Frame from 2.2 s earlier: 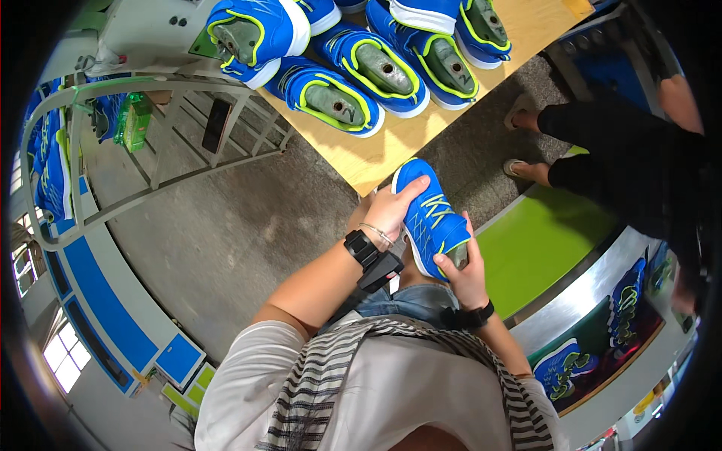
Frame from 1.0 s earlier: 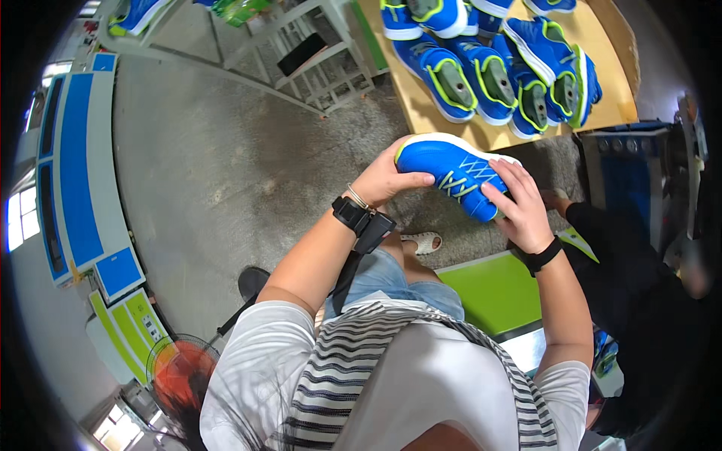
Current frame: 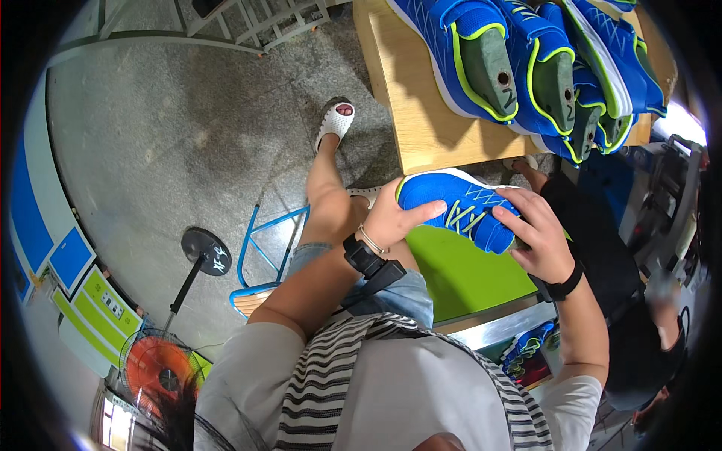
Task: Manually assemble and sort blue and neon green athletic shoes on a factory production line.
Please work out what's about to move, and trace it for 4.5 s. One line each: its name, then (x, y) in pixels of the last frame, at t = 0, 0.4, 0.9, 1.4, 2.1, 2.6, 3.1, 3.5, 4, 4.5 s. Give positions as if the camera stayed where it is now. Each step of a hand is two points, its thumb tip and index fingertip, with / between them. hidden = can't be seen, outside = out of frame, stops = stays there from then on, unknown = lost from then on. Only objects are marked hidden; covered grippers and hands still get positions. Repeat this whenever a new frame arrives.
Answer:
blue and neon green shoe: (460, 206) (468, 212) (460, 222) (462, 141) (476, 180) (464, 266) (427, 156) (436, 138) hidden hidden
left hand: (443, 206)/(443, 182) (450, 211)/(452, 197) (439, 234)/(437, 169) (429, 185)/(426, 96) (432, 210)/(417, 128) (371, 192)/(462, 204) (423, 114)/(395, 69) (404, 61)/(406, 58) unknown
right hand: (511, 243)/(495, 211) (530, 244)/(500, 204) (508, 248)/(491, 243) (456, 180)/(510, 111) (495, 196)/(487, 161) (505, 267)/(507, 219) (442, 141)/(460, 131) (464, 138)/(468, 123) (593, 138)/(595, 14) (592, 64)/(616, 64)

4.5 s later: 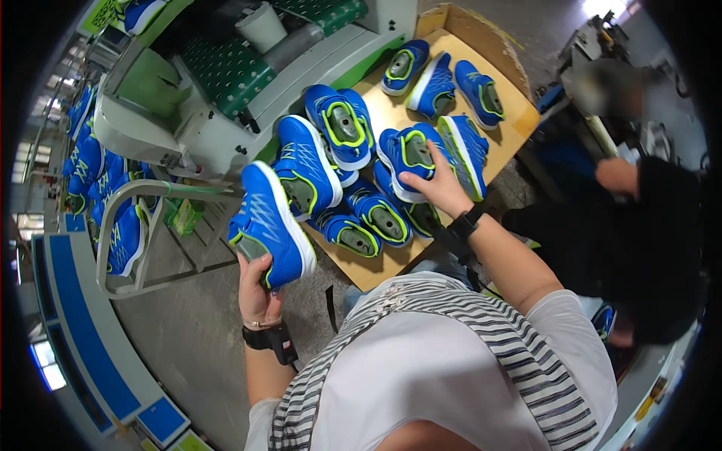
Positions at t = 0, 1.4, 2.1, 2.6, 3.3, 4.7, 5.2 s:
blue and neon green shoe: (271, 223) (239, 7) hidden hidden hidden hidden hidden
blue and neon green shoe: (408, 160) outside hidden hidden hidden hidden hidden
blue and neon green shoe: (479, 92) (470, 92) (362, 81) (199, 86) (201, 41) stops
blue and neon green shoe: (443, 175) (443, 175) (434, 158) (411, 82) outside stops
blue and neon green shoe: (417, 212) (417, 212) (417, 212) (417, 212) (417, 212) (231, 118) (229, 62)
blue and neon green shoe: hidden hidden hidden (518, 95) (518, 95) (434, 120) outside
left hand: (265, 255)/(250, 224) (314, 83)/(329, 55) (342, 120)/(345, 103) (198, 97)/(191, 83) (222, 50)/(202, 50) (230, 130)/(220, 111) (225, 52)/(196, 72)
right hand: (404, 177)/(430, 141) (476, 109)/(497, 83) (442, 190)/(452, 162) (426, 106)/(445, 75) (391, 10)/(381, 3) (453, 131)/(462, 105) (301, 4)/outside

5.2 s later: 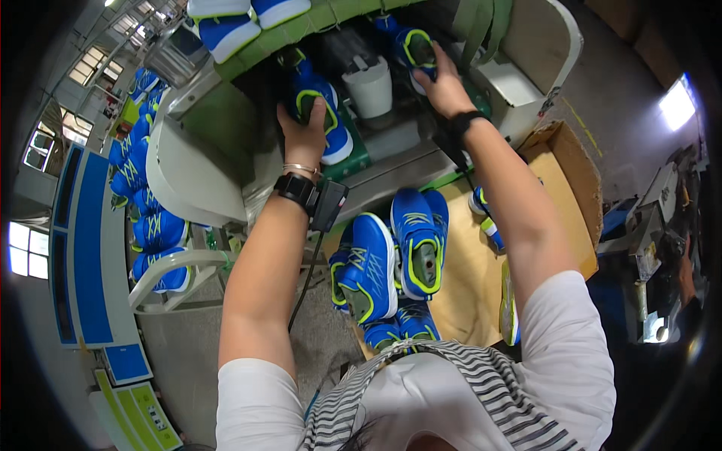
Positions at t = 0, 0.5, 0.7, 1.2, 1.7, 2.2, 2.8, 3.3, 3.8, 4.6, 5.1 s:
blue and neon green shoe: (322, 115) (305, 87) (305, 87) (305, 87) (305, 87) (305, 87) (305, 87) (305, 87) (305, 87) hidden hidden
blue and neon green shoe: (511, 304) (519, 289) (497, 315) (501, 312) (458, 301) stops
blue and neon green shoe: (512, 204) (512, 204) (512, 204) (512, 204) (512, 204) (510, 232) (495, 283) (495, 283) (497, 196) hidden hidden
blue and neon green shoe: hidden hidden (527, 152) (527, 152) (527, 152) (527, 152) (520, 152) (453, 230) (299, 174) (314, 95) (314, 95)
blue and neon green shoe: hidden hidden hidden hidden hidden hidden hidden hidden (474, 236) (474, 236) (492, 223)
left hand: (319, 106)/(280, 108) (399, 298)/(403, 271) (466, 326)/(482, 277) (477, 351)/(480, 339) (464, 323)/(471, 312) (463, 302)/(470, 286) (456, 303)/(459, 286) (438, 249)/(439, 213) (294, 198)/(262, 161) (358, 178)/(333, 142) (447, 317)/(451, 283)
right hand: (418, 73)/(430, 46) (503, 293)/(536, 277) (492, 323)/(515, 295) (481, 334)/(512, 315) (486, 284)/(503, 261) (507, 237)/(524, 230) (531, 141)/(548, 151) (509, 290)/(522, 258) (520, 217)/(539, 176) (521, 193)/(521, 193) (488, 216)/(509, 218)

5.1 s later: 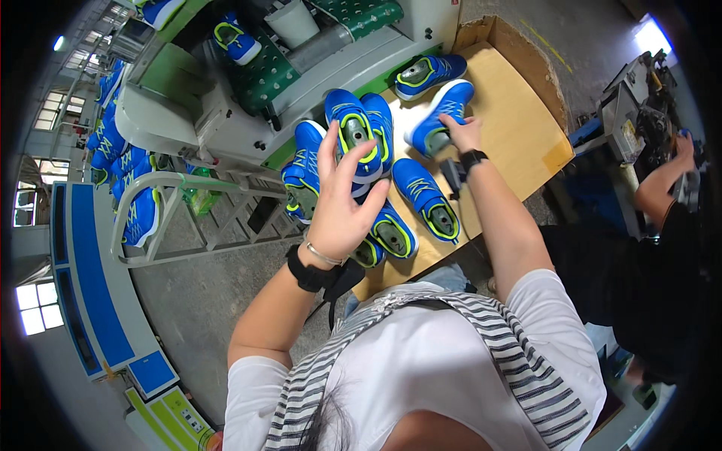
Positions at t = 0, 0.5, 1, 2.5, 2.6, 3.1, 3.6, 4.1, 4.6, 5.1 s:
blue and neon green shoe: (429, 74) (434, 71) (393, 60) (244, 54) (244, 54) hidden hidden hidden hidden hidden
blue and neon green shoe: (440, 117) (489, 176) (476, 159) hidden hidden hidden hidden hidden hidden hidden
blue and neon green shoe: hidden hidden (460, 164) (460, 164) (460, 164) (450, 184) (460, 204) (391, 201) (394, 192) (408, 225)
left hand: (383, 185)/(374, 144) (412, 85)/(404, 58) (368, 48)/(367, 53) (353, 213)/(350, 189) (369, 214)/(366, 191) (441, 239)/(441, 209) (381, 253)/(388, 226) (375, 247)/(379, 218) (375, 228)/(383, 202) (370, 228)/(373, 198)
right hand: (439, 116)/(464, 118) (481, 213)/(507, 186) (483, 190)/(506, 164) (487, 168)/(487, 160) (493, 165)/(497, 155) (453, 217)/(465, 175) (461, 230)/(479, 191) (394, 233)/(411, 194) (392, 195)/(411, 168) (483, 403)/(485, 402)

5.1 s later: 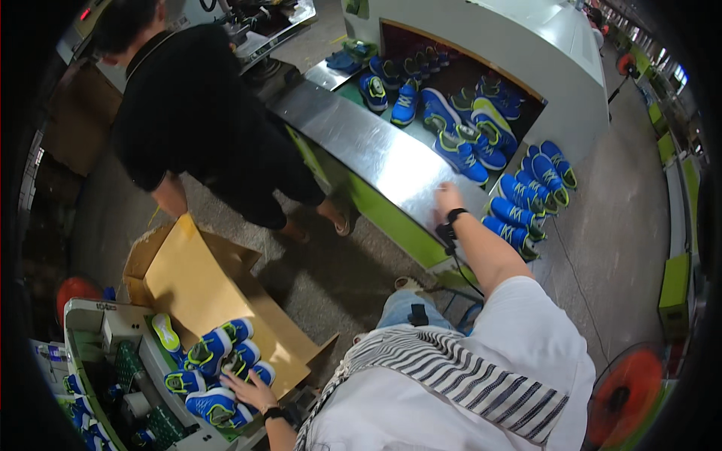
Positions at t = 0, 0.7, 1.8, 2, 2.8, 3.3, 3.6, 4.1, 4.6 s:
blue and neon green shoe: (460, 158) (412, 139) (332, 332) (332, 332) (296, 318) (318, 337) (311, 342) (302, 348) (299, 354)
left hand: (248, 371)/(225, 370) (345, 349)/(320, 338) (307, 342)/(314, 335) (305, 340)/(313, 335) (289, 334)/(289, 320) (320, 346)/(313, 341) (319, 345)/(313, 344) (315, 345)/(314, 341) (315, 356)/(307, 341)
right hand: (436, 188)/(438, 185) (412, 142)/(425, 125) (349, 329)/(338, 316) (345, 331)/(339, 320) (314, 285)/(287, 312) (320, 297)/(303, 330) (304, 307)/(292, 340) (283, 311)/(281, 346) (279, 335)/(283, 366)

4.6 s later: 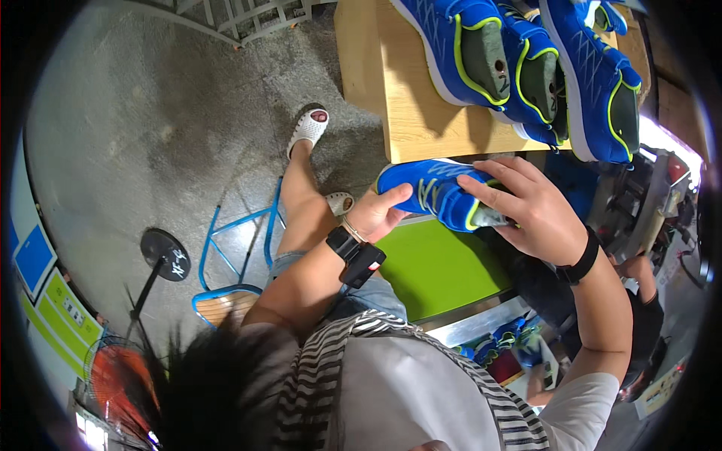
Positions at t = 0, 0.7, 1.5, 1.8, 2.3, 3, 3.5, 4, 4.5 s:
blue and neon green shoe: (446, 194) (444, 201) (463, 131) (471, 127) (439, 147) (453, 237) (415, 360) (401, 375) (437, 395)
left hand: (410, 186)/(426, 167) (408, 190)/(423, 166) (426, 176)/(420, 87) (439, 169)/(430, 89) (406, 149)/(431, 99) (398, 302)/(432, 179) (351, 404)/(437, 328) (353, 426)/(393, 328) (392, 448)/(434, 333)
right hand: (502, 221)/(466, 178) (489, 240)/(453, 214) (448, 165)/(519, 123) (451, 157)/(520, 127) (496, 179)/(472, 147) (534, 230)/(512, 195) (488, 340)/(438, 324) (474, 365)/(425, 345) (510, 387)/(485, 343)

